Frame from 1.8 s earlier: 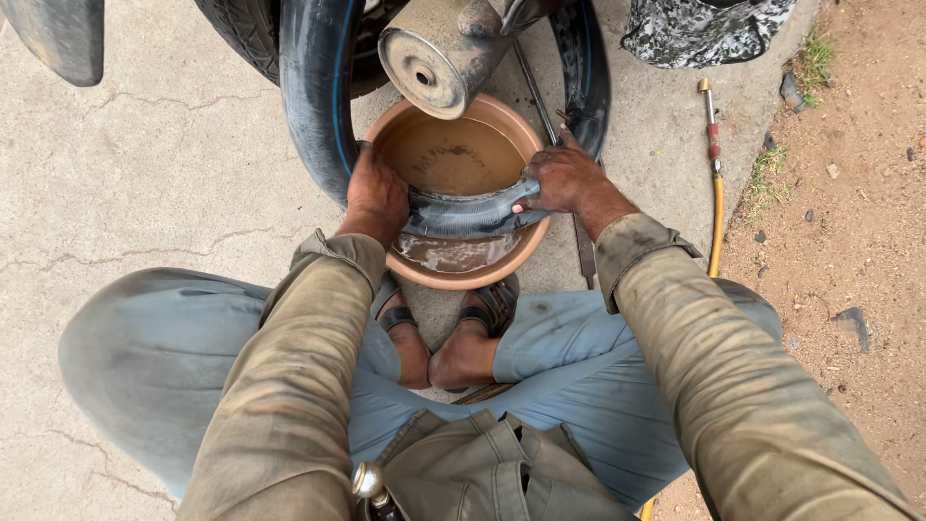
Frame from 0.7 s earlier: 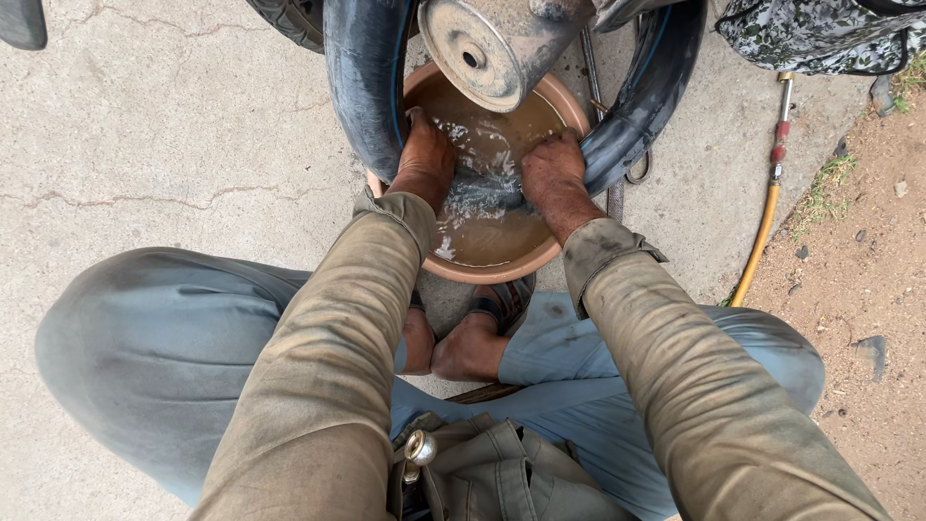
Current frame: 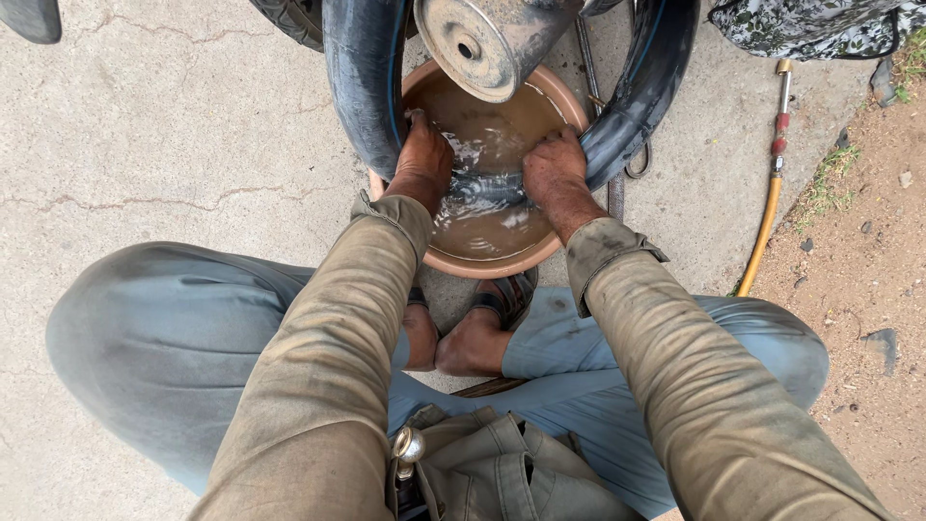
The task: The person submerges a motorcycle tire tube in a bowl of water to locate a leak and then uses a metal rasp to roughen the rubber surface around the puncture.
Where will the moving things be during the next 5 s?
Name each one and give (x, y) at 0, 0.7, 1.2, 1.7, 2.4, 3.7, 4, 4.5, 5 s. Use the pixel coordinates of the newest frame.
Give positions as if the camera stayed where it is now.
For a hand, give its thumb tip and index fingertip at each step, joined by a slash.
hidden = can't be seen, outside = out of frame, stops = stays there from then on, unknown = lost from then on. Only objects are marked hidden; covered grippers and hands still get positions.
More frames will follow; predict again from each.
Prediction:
black rubber inner tube with blue stripe: (485, 188) (487, 198) (511, 219) (503, 208) (496, 187) (506, 181) (517, 188) (515, 195) (485, 197)
left hand: (444, 161)/(432, 147) (435, 164)/(425, 150) (490, 242)/(504, 192) (442, 234)/(480, 204) (463, 221)/(458, 195) (475, 201)/(462, 189) (472, 211)/(467, 196) (475, 210)/(470, 170) (447, 234)/(444, 193)
right hand: (538, 178)/(541, 172) (540, 193)/(552, 175) (545, 218)/(554, 188) (569, 158)/(574, 105) (553, 148)/(546, 111) (551, 138)/(547, 116) (585, 170)/(576, 130) (670, 174)/(686, 142) (831, 199)/(832, 187)

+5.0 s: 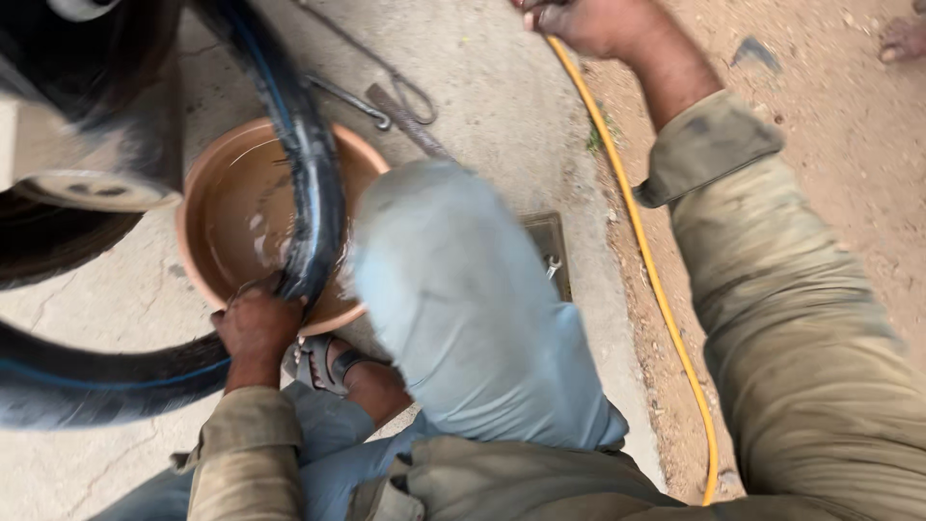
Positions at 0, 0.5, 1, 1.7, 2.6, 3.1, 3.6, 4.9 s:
black rubber inner tube with blue stripe: (311, 246) (300, 230) (279, 324) (282, 315) (281, 308) (278, 319) (256, 325) (251, 339)
left hand: (304, 300)/(279, 271) (297, 275)/(274, 248) (309, 266)/(278, 230) (316, 258)/(284, 229) (319, 259)/(279, 227) (322, 258)/(286, 223) (308, 229)/(265, 209) (237, 162)/(231, 169)
right hand: (523, 15)/(522, 3) (527, 237)/(536, 227) (517, 54)/(500, 14) (246, 156)/(243, 138) (244, 164)/(255, 143) (249, 161)/(249, 153) (252, 153)/(239, 142) (268, 173)/(266, 158)

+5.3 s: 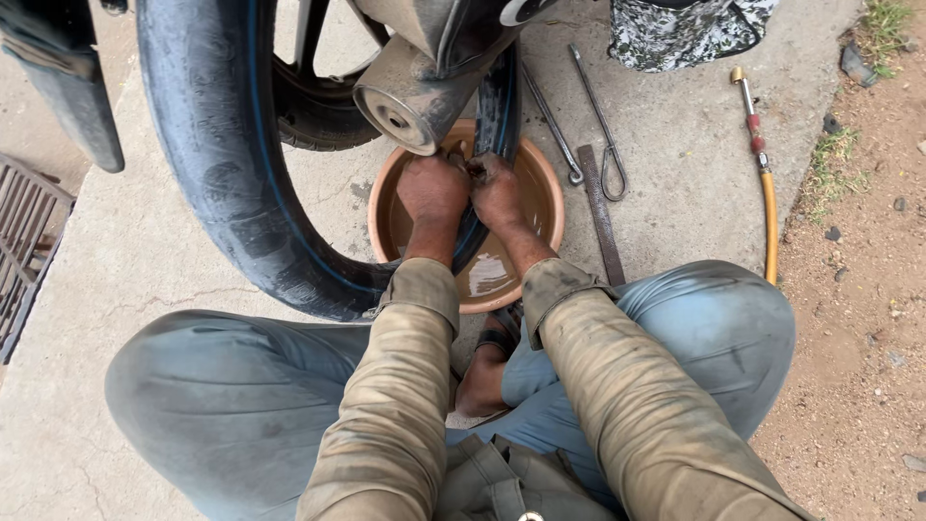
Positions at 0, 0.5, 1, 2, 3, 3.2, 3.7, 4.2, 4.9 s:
black rubber inner tube with blue stripe: (347, 287) (344, 285) (335, 285) (343, 280) (356, 261) (353, 261) (354, 285) (337, 337) (503, 329)
round terracotta-colored plastic bowl: (466, 214) (466, 214) (466, 214) (466, 214) (466, 214) (466, 214) (466, 214) (466, 214) (702, 203)
small metal valve key: (472, 169) (479, 171) (479, 168) hidden (599, 186) stops
left hand: (457, 153)/(441, 172) (459, 155)/(447, 168) (457, 155)/(446, 167) (490, 175)/(461, 175) (381, 260)/(295, 225) (369, 259)/(295, 228) (402, 276)/(323, 223) (570, 347)/(542, 296) (653, 400)/(636, 361)
right hand: (471, 173)/(474, 161) (470, 177)/(474, 164) (473, 177)/(473, 165) (491, 152)/(492, 142) (680, 117)/(683, 116) (682, 150)/(681, 151) (649, 311)/(635, 302) (679, 318)/(671, 302) (710, 311)/(716, 292)

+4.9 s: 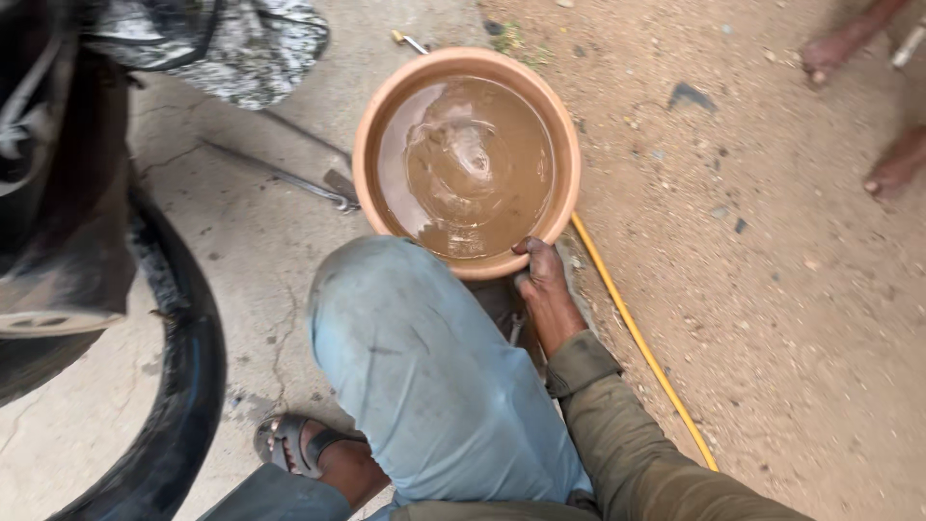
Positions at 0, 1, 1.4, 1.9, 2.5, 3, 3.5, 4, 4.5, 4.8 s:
black rubber inner tube with blue stripe: (166, 441) (103, 436) (101, 447) (165, 501) (164, 357) (216, 346) (219, 342) (184, 324) (160, 335) (166, 336)
round terracotta-colored plastic bowl: (466, 164) (680, 249) (581, 259) stops
small thin white stick: (155, 419) (155, 419) (155, 419) (155, 419) (155, 419) (155, 419) (155, 419) (155, 419) (2, 384) outside
left hand: (393, 394)/(372, 367) outside/(1, 399) outside/(66, 422) outside/(133, 474) (63, 381)/(103, 362) (189, 352)/(241, 339) (181, 333)/(201, 325) (139, 336)/(162, 318) (141, 341)/(162, 342) (144, 340)/(167, 344)
right hand: (518, 249)/(519, 228) (673, 309)/(670, 296) (651, 182)/(653, 157) outside (199, 322)/(229, 308) (218, 368)/(189, 312) (299, 390)/(237, 343) (276, 371)/(226, 331) (132, 338)/(130, 326) (111, 310)/(121, 298)

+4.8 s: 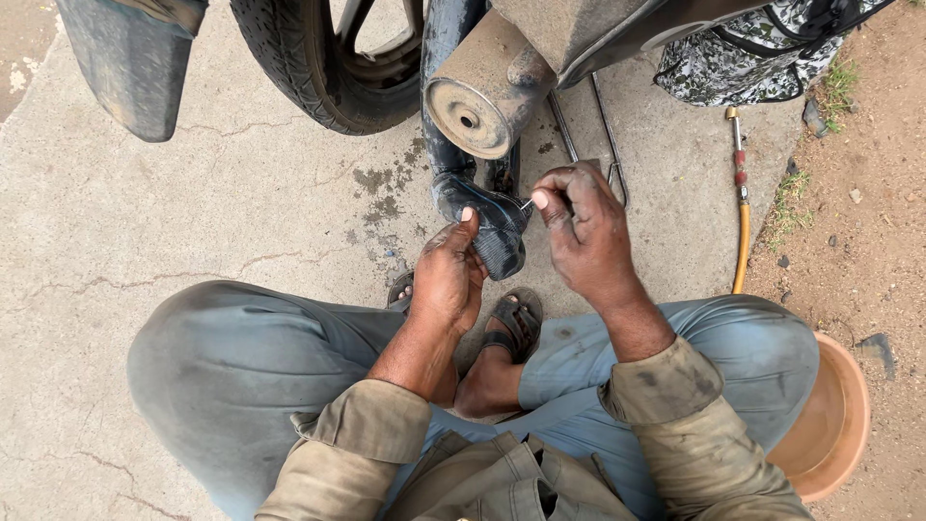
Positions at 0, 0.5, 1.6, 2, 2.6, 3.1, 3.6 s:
black rubber inner tube with blue stripe: (485, 224) (500, 221) (517, 233) (521, 239) (496, 227) (496, 239) (458, 77)
dark blue-grey cloth rag: (152, 10) (152, 10) (152, 10) (152, 10) (152, 10) (335, 148) (471, 261)
left hand: (466, 213)/(479, 230) (470, 217)/(483, 236) (479, 231)/(492, 254) (482, 229)/(489, 255) (471, 220)/(493, 225) (459, 200)/(469, 210) (500, 208)/(503, 173)
right hand: (536, 197)/(547, 194) (591, 203)/(547, 181) (682, 175)/(693, 178) (677, 280)/(692, 268) outside (510, 151)/(497, 110) (502, 271)/(503, 244)

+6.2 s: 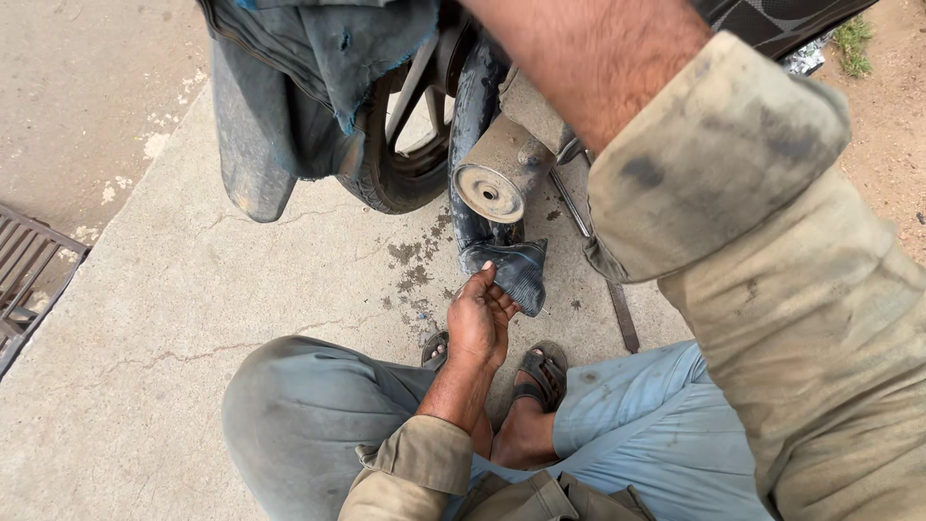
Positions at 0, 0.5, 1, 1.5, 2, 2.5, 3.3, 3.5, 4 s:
black rubber inner tube with blue stripe: (506, 271) (517, 268) (511, 264) (488, 251) (501, 239) (513, 233) (520, 286) (528, 309) (505, 311)
flat metal rasp: (619, 307) (619, 307) (619, 307) (619, 307) (608, 246) (618, 232) outside hidden hidden
left hand: (488, 266)/(489, 285) (498, 263)/(498, 281) (487, 257)/(490, 275) (451, 249)/(462, 261) (467, 239)/(484, 246) (479, 227)/(497, 233) (490, 283)/(507, 288) (503, 303)/(522, 301) (523, 342)/(507, 312)

